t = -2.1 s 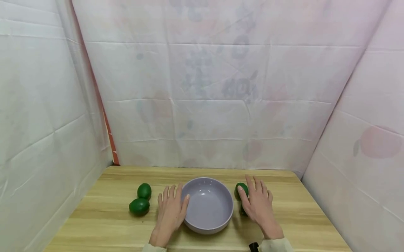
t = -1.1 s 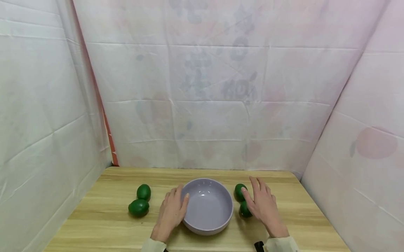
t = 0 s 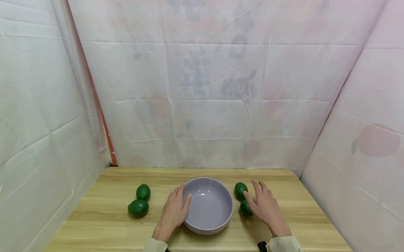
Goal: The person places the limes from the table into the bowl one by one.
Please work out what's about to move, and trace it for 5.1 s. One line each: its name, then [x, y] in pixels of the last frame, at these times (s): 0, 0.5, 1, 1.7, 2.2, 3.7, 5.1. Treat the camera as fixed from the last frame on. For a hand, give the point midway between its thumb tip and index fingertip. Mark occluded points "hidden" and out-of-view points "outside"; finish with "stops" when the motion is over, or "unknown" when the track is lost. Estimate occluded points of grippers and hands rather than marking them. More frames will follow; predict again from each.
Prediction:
green lime: [246, 208] [246, 208] [246, 208] [249, 207] [248, 206] [244, 180] [215, 190]
right hand: [257, 188] [255, 195] [255, 200] [254, 201] [253, 206] [249, 180] [216, 191]

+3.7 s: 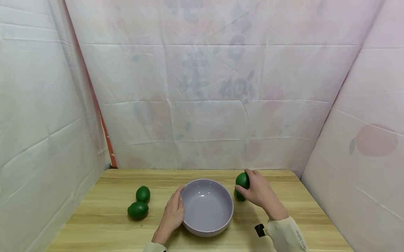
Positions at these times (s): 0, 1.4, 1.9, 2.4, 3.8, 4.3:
green lime: [243, 181] [214, 191] [209, 197] [203, 202] [195, 207] [197, 206]
right hand: [249, 181] [216, 192] [211, 199] [204, 205] [195, 208] [196, 203]

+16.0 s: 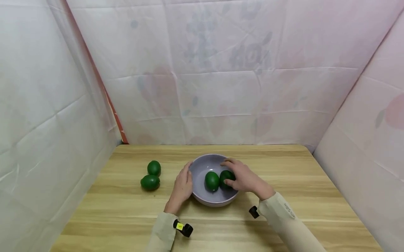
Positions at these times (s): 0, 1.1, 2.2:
right hand: [230, 174] [238, 167] [240, 166]

